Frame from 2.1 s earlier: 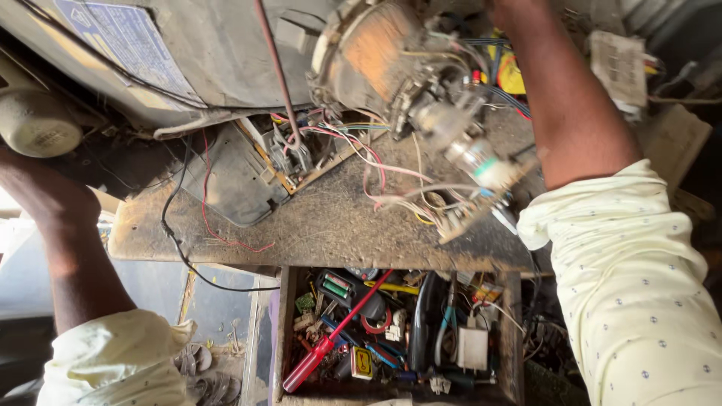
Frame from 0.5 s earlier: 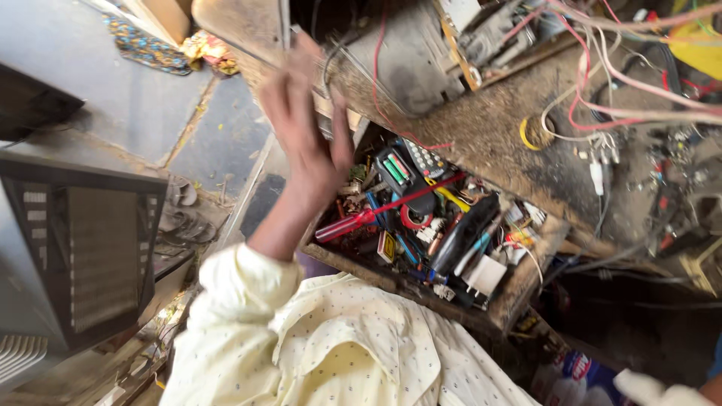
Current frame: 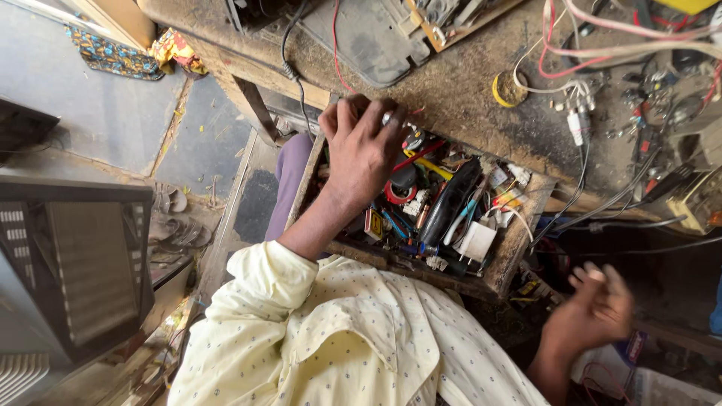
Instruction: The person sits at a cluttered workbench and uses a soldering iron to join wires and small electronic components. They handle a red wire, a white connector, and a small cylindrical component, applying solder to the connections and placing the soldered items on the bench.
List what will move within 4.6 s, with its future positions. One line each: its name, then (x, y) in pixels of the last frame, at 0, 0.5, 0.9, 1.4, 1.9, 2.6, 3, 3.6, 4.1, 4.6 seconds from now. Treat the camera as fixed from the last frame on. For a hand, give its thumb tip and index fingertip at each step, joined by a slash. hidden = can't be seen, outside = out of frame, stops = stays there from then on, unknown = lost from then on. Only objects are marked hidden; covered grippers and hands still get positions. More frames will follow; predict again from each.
thin red wire: (341, 77) (362, 86) (387, 102) (388, 96) (401, 101) (396, 100) (399, 104) (404, 102) (405, 103) (392, 103)
left hand: (401, 133)/(404, 108) (405, 151)/(415, 120) (418, 154)/(406, 105) (418, 146)/(397, 95) (420, 146)/(407, 116) (420, 153)/(406, 121) stops
right hand: (601, 274)/(603, 271) (483, 216)/(492, 193) (439, 153)/(438, 142) (456, 147)/(444, 143) (454, 140)/(447, 142) (453, 147)/(446, 139) (452, 148)/(447, 142) (449, 145)/(448, 140) (445, 144)/(444, 137) (444, 155)/(448, 151)

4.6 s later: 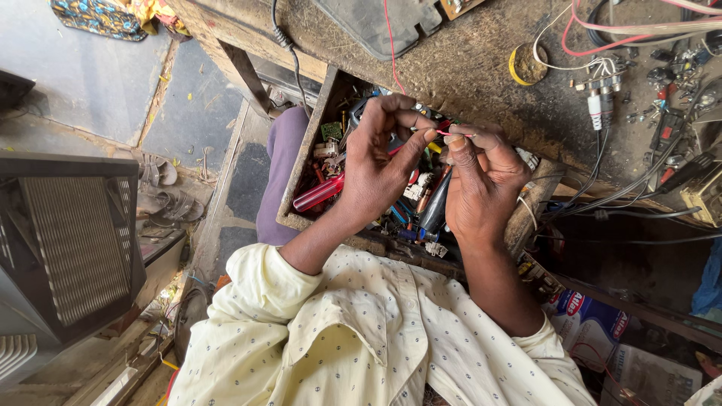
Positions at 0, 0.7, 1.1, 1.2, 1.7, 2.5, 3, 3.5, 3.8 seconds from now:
thin red wire: (397, 79) (386, 78) (386, 80) (385, 80) (384, 82) (340, 77) (297, 11) outside outside
small round yellow flux tin: (527, 64) (527, 64) (524, 93) (517, 106) (458, 142) (520, 100) stops
left hand: (430, 134)/(416, 107) (426, 142)/(421, 136) (431, 139)/(426, 132) (432, 139)/(426, 132) (433, 142)/(430, 132) (395, 116)/(386, 110) (279, 30)/(280, 28) outside/(254, 4) outside
right hand: (455, 142)/(460, 138) (507, 92)/(556, 86) (500, 104)/(547, 101) (493, 119)/(539, 111) (443, 158)/(482, 130) (501, 120)/(542, 104) (523, 156)/(544, 148) (542, 209)/(548, 201) (548, 215)/(552, 212)

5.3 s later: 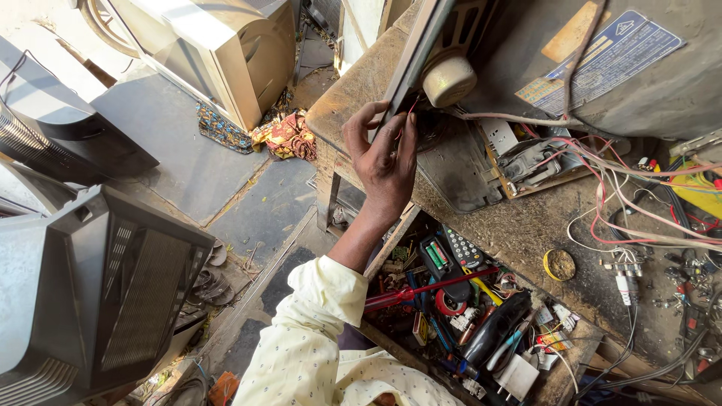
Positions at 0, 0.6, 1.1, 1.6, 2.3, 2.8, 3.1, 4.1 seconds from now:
thin red wire: (415, 104) (394, 141) (379, 167) (380, 179) (388, 175) (376, 176) stops
left hand: (413, 121)/(406, 114) (394, 148)/(392, 135) (392, 208)/(390, 209) (407, 242)/(411, 238) (410, 248)/(414, 242) (404, 246)/(397, 228) (395, 259)/(375, 241) (485, 319)/(476, 275)

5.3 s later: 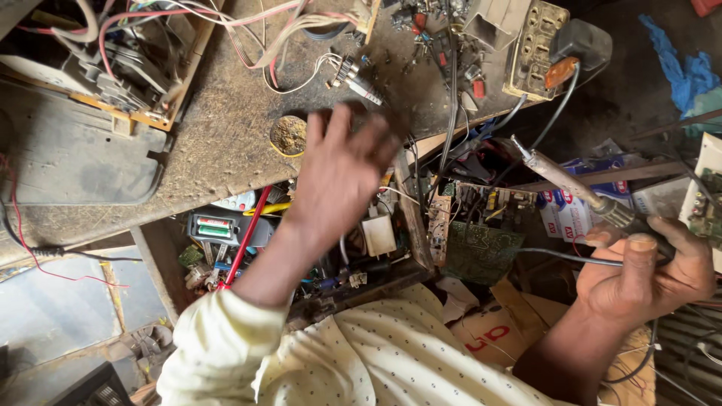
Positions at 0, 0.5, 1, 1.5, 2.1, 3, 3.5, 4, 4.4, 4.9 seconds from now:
black-handled soldering iron: (604, 206) (582, 190) (573, 182) (550, 166) (452, 90) (428, 79) (410, 64) (409, 64) (420, 60) (428, 60)
RCA connector block with white plug: (353, 80) (337, 94) (342, 100) (346, 105) (325, 102) stops
left hand: (367, 168)/(397, 139) (336, 132)/(353, 103) (349, 81)/(370, 58) (338, 102)/(349, 71) (255, 205)/(211, 165) (261, 201)/(213, 167) (259, 198)/(212, 167) stops
right hand: (643, 237)/(655, 228) (617, 214)/(618, 211) (612, 211)/(613, 207) (583, 184)/(592, 179) (479, 98)/(484, 83) (453, 86)/(458, 71) (437, 77)/(432, 57) (442, 71)/(431, 51) (442, 67)/(440, 39) (458, 60)/(451, 41)

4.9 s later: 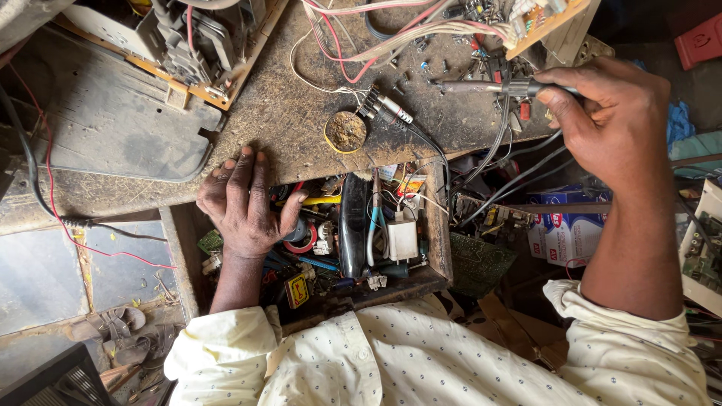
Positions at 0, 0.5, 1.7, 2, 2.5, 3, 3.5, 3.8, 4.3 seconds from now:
black-handled soldering iron: (514, 87) (512, 92) (512, 88) (504, 80) (505, 63) (502, 73) (504, 82) (501, 90) (547, 113)
right hand: (544, 92)/(544, 74) (541, 97)/(542, 80) (539, 99)/(539, 81) (534, 91)/(529, 71) (543, 66)/(545, 49) (536, 86)/(528, 64) (539, 94)/(532, 68) (542, 104)/(523, 84) (571, 133)/(578, 112)

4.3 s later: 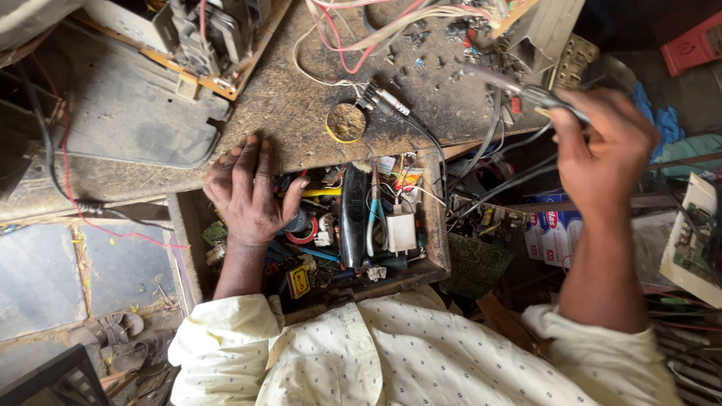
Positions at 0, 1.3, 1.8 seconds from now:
black-handled soldering iron: (535, 95) (520, 186) (516, 181)
right hand: (558, 113)/(563, 92) (548, 198)/(536, 187) (544, 191)/(532, 186)

